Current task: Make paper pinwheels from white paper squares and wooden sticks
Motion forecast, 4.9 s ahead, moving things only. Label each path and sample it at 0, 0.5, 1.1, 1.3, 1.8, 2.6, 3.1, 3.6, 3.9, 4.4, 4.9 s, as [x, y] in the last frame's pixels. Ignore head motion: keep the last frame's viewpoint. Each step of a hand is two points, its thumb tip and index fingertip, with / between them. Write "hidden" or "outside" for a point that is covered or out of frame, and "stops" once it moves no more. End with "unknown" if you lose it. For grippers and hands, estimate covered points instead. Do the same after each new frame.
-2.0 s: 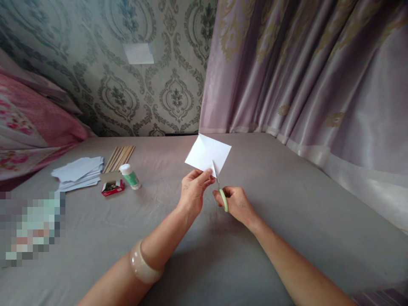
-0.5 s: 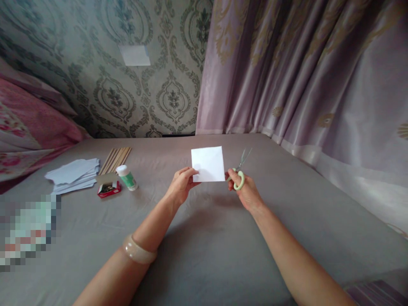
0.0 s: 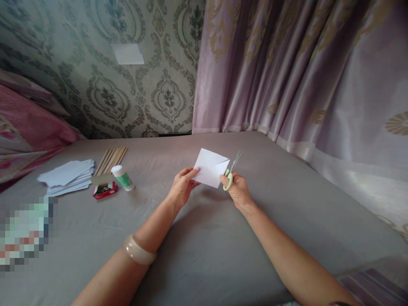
white paper square: [211, 167] [210, 165] [192, 150] [195, 150] [196, 151] [197, 151] [196, 151] [198, 152] [201, 153] [200, 154] [198, 156]
green-handled scissors: [231, 171] [231, 173] [210, 187] [208, 188] [209, 188] [210, 187] stops
left hand: [202, 171]/[200, 170] [213, 181]/[209, 181] [199, 167]/[192, 171] [201, 167]/[194, 172] [202, 168]/[196, 172] [202, 168]/[196, 173] [202, 168]/[196, 173] [204, 169]/[200, 173] stops
right hand: [220, 176]/[226, 180] [219, 175]/[225, 182] [202, 190]/[206, 201] [201, 192]/[206, 203] [200, 193]/[208, 204] [200, 193]/[209, 203] [201, 193]/[210, 203] [202, 192]/[209, 201] stops

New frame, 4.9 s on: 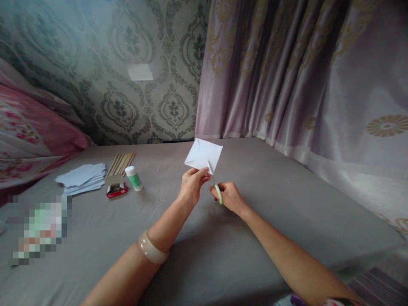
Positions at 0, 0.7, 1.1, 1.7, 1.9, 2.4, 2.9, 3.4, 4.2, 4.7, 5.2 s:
white paper square: [203, 156] [201, 157] [202, 157] [203, 158] [203, 158] [203, 158] [195, 159] [206, 185] [202, 190] stops
green-handled scissors: [215, 184] [214, 185] [214, 185] [214, 185] [214, 185] [214, 185] [239, 196] [312, 207] [304, 200] stops
left hand: [210, 168]/[205, 172] [207, 165]/[201, 169] [208, 166]/[202, 171] [207, 166]/[201, 171] [207, 165]/[201, 171] [205, 165]/[200, 170] [197, 168]/[193, 167] [199, 189]/[196, 183] [192, 193]/[191, 188] [200, 201]/[204, 197] [128, 172]/[115, 169]
right hand: [209, 189]/[215, 198] [208, 191]/[215, 199] [207, 190]/[214, 199] [208, 190]/[215, 200] [208, 191]/[215, 200] [208, 191]/[215, 200] [236, 205]/[252, 209] [295, 197]/[307, 209] [299, 202]/[306, 208] [212, 197]/[206, 191] [211, 190]/[207, 184]

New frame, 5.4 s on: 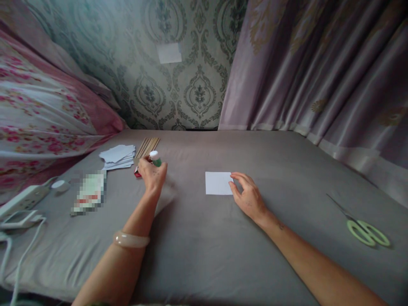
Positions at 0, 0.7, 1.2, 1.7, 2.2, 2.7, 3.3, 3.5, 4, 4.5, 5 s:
green and white glue stick: [156, 162] [216, 170] [222, 175] [247, 159] [224, 169] stops
left hand: [161, 163]/[150, 157] [222, 178]/[217, 169] [223, 180]/[222, 175] [209, 181]/[212, 182] [214, 191]/[216, 194] [213, 192]/[219, 192] [212, 194]/[224, 190] stops
right hand: [232, 182]/[229, 177] [227, 187]/[233, 169] [225, 186]/[227, 173] [252, 158]/[254, 161] [221, 168]/[225, 166] [217, 173]/[221, 170] [218, 174]/[218, 171] [217, 174]/[218, 171] [216, 172]/[219, 168] stops

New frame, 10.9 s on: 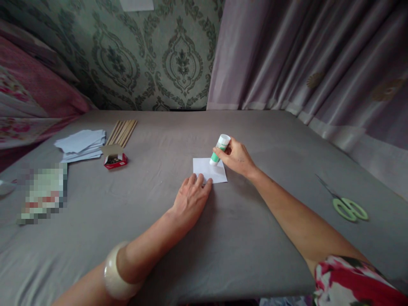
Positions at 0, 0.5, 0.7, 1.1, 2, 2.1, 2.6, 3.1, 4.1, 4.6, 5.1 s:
green and white glue stick: [219, 150] [207, 158] [206, 158] [211, 158] [210, 156] [212, 156] [214, 153] [211, 157] [210, 135] [142, 139] hidden
left hand: [204, 190]/[211, 183] [217, 194]/[210, 181] [216, 194]/[210, 182] [215, 194]/[211, 183] [215, 194]/[211, 183] [215, 194]/[211, 183] [216, 192]/[212, 180] [216, 193]/[211, 180] [197, 154]/[190, 139] [157, 141]/[154, 138] unknown
right hand: [214, 150]/[220, 150] [202, 163]/[204, 157] [203, 163]/[204, 157] [208, 164]/[208, 159] [206, 161]/[208, 156] [208, 161]/[210, 156] [208, 158]/[209, 152] [208, 163]/[207, 159] [215, 133]/[213, 133] [204, 163]/[206, 165] [217, 174]/[216, 173]

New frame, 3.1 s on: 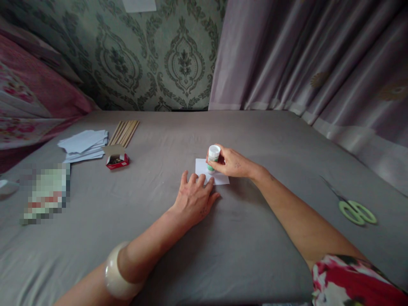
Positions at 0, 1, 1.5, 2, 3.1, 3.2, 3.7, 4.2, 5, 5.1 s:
green and white glue stick: [213, 158] [213, 135] [144, 139] hidden [133, 150] stops
left hand: [218, 194]/[213, 181] [199, 155]/[192, 139] [159, 142]/[156, 138] unknown
right hand: [210, 164]/[209, 160] [218, 133]/[215, 133] [207, 164]/[208, 166] [219, 174]/[218, 174] [219, 183]/[217, 188] [219, 183]/[218, 188] [218, 183]/[218, 187] [219, 182]/[219, 186] [212, 189]/[211, 191] [212, 188]/[212, 192]

